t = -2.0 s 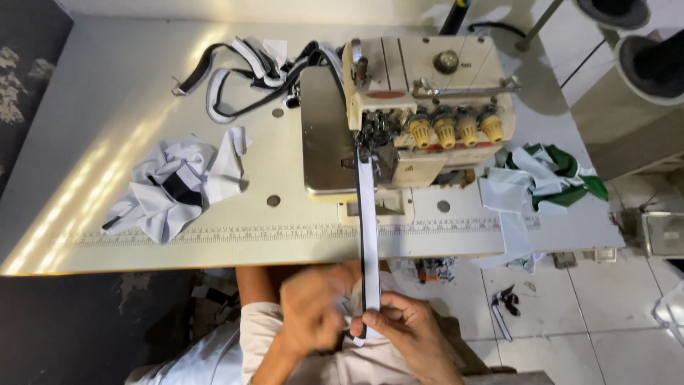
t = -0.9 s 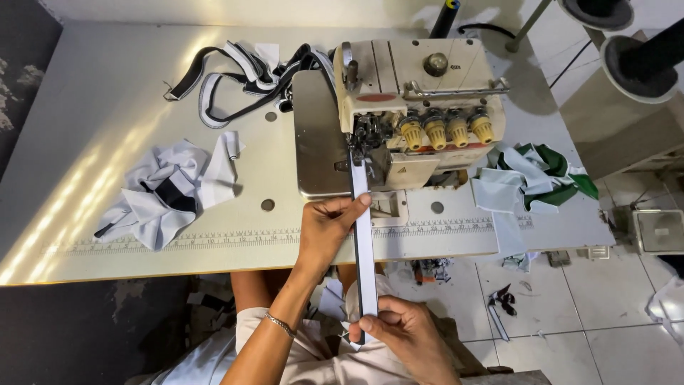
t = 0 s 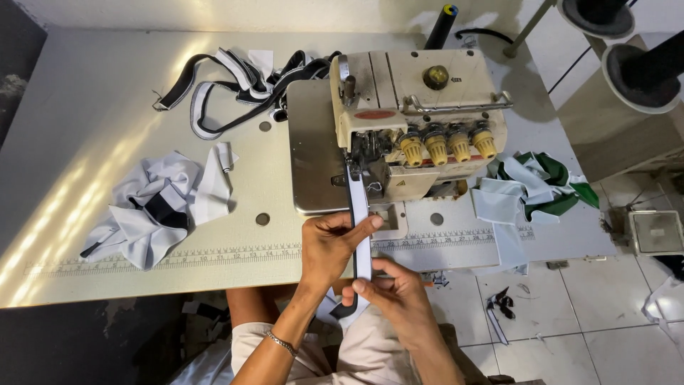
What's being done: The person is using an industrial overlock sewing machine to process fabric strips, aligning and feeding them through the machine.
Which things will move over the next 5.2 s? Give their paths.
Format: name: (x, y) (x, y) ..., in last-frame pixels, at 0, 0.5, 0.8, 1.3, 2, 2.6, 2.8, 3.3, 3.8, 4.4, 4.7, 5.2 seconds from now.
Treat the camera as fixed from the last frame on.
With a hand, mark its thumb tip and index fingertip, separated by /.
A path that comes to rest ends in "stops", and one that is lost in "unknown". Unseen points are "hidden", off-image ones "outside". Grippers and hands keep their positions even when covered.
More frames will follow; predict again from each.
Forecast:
folded white and black strip with green lining: (360, 233) (357, 225) (355, 238) (355, 246) (357, 246) (357, 251) (358, 253) (358, 256) (357, 256) (362, 259) stops
left hand: (380, 220)/(358, 245) (344, 276)/(351, 251) (366, 325)/(330, 308) (348, 336)/(350, 325) (356, 345)/(350, 329) (358, 357)/(352, 338) (359, 361)/(360, 342) (353, 366)/(357, 346) (341, 365)/(353, 345) (355, 203)/(368, 226) (387, 303)/(377, 323) (355, 246)/(354, 201)
right hand: (354, 284)/(355, 268) (347, 252)/(345, 238) (356, 245)/(348, 247) (344, 313)/(341, 299) (349, 328)/(351, 306) (357, 344)/(354, 321) (362, 352)/(358, 318) (365, 356)/(365, 315) (345, 343)/(346, 323) (359, 346)/(357, 341) stops

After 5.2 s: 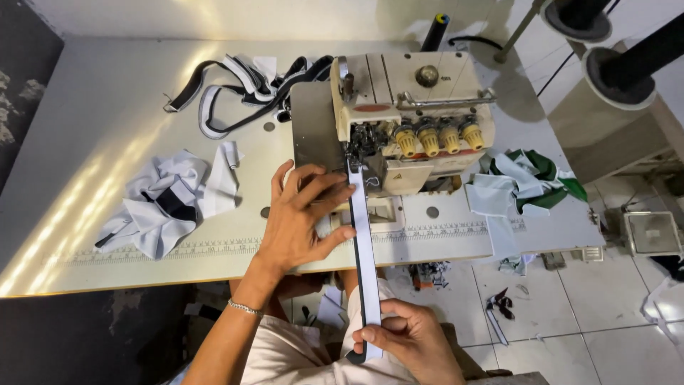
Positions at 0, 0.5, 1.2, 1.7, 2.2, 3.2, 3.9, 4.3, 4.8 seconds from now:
folded white and black strip with green lining: (363, 246) (362, 245) (359, 221) (356, 188) (356, 200) (353, 194) stops
left hand: (355, 230)/(354, 190) (348, 213)/(349, 240) (373, 207)/(368, 222) (366, 200)/(371, 217) (354, 241)/(342, 228) (330, 255)/(353, 257) (350, 278)/(334, 254) (350, 278)/(347, 265) (351, 294)/(357, 268)
right hand: (359, 330)/(356, 325) (356, 329)/(356, 324) (354, 291)/(352, 286) (348, 236)/(354, 224) (353, 269)/(366, 248) (352, 252)/(349, 259) (353, 271)/(362, 255) (353, 272)/(357, 259) (360, 288)/(357, 259)

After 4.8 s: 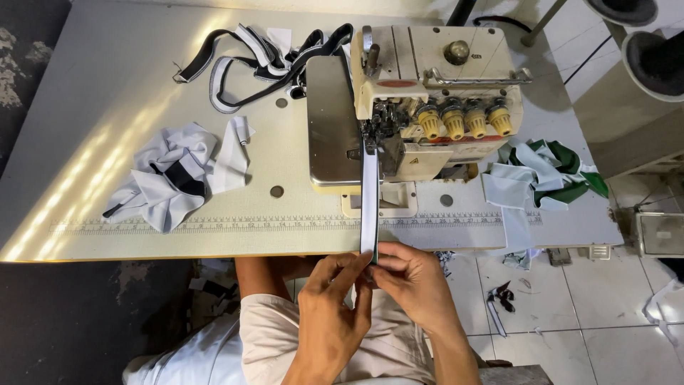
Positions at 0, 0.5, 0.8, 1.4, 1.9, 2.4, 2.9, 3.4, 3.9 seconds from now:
folded white and black strip with green lining: (370, 176) (370, 177) (372, 175) (372, 172) (371, 172) (372, 170) (372, 170) (369, 171) (370, 163)
left hand: (363, 279)/(370, 253) (372, 298)/(376, 278) (334, 237)/(352, 229) (386, 219)/(351, 248) (356, 192)/(354, 170) (371, 247)/(376, 206) (380, 232)/(373, 177) (357, 206)/(360, 172) (376, 230)/(374, 177)
right hand: (370, 274)/(368, 244) (375, 260)/(370, 248) (369, 261)/(373, 247) (365, 263)/(366, 251) (372, 274)/(366, 258) (366, 268)/(364, 255) (364, 269)/(362, 258) (364, 271)/(362, 256) (362, 259)/(363, 247)

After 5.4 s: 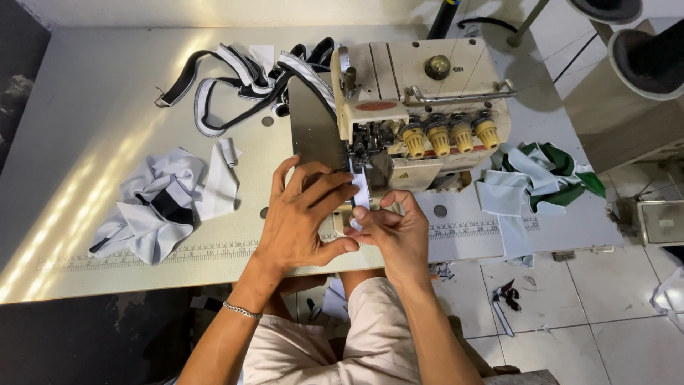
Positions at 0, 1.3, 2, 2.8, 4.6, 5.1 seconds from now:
folded white and black strip with green lining: (340, 120) (321, 94) (312, 80) (291, 95) stops
left hand: (366, 252)/(356, 194) (359, 225)/(345, 196) (342, 157)/(332, 142) (302, 129)/(297, 93) (377, 264)/(376, 260) (548, 269)/(530, 249)
right hand: (352, 210)/(373, 205) (361, 190)/(373, 188) (369, 201)/(377, 196) (369, 218)/(368, 219) unknown

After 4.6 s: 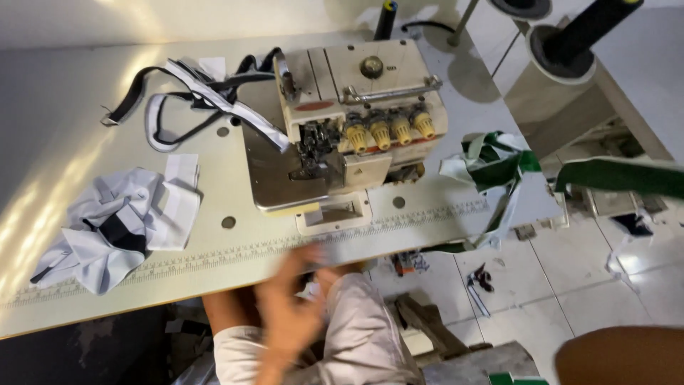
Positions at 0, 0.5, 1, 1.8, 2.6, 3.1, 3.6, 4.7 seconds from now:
pile of green and pale blue fabric strips: (494, 164) (494, 164) (530, 142) (471, 173) stops
green and pale blue fabric strip: hidden hidden hidden (231, 217) (227, 250) (315, 274) (326, 293) (288, 322)
left hand: (333, 263)/(332, 260) (501, 248)/(486, 232) (665, 151)/(647, 118) (161, 189)/(175, 180) (238, 213)/(234, 205) (164, 163)/(167, 163) (152, 139)/(159, 142) (147, 243)/(128, 235)

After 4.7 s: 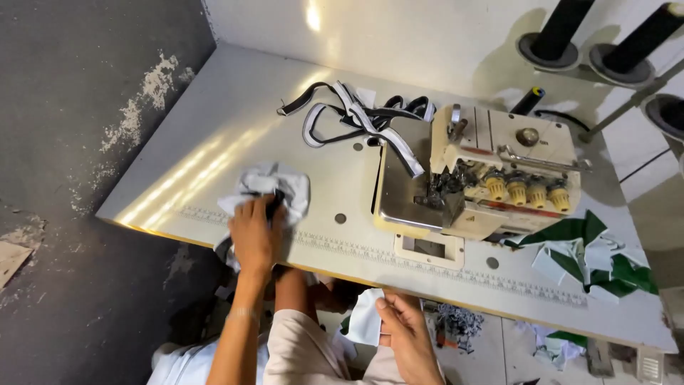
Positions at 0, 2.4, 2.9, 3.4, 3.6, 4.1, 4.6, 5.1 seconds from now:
pile of white and black fabric strips: (265, 197) (259, 134) (270, 142) stops
green and pale blue fabric strip: (366, 319) hidden hidden (473, 343) (438, 279) (429, 276) (427, 295) (441, 299)
black and white fabric strip: hidden hidden (426, 364) (476, 289) (439, 226) (458, 235) (433, 262) (450, 263)
black and white fabric strip: hidden (331, 222) (309, 209) (281, 173) (266, 154) stops
left hand: (284, 207)/(273, 196) (289, 136)/(280, 124) (315, 177)/(316, 172) unknown

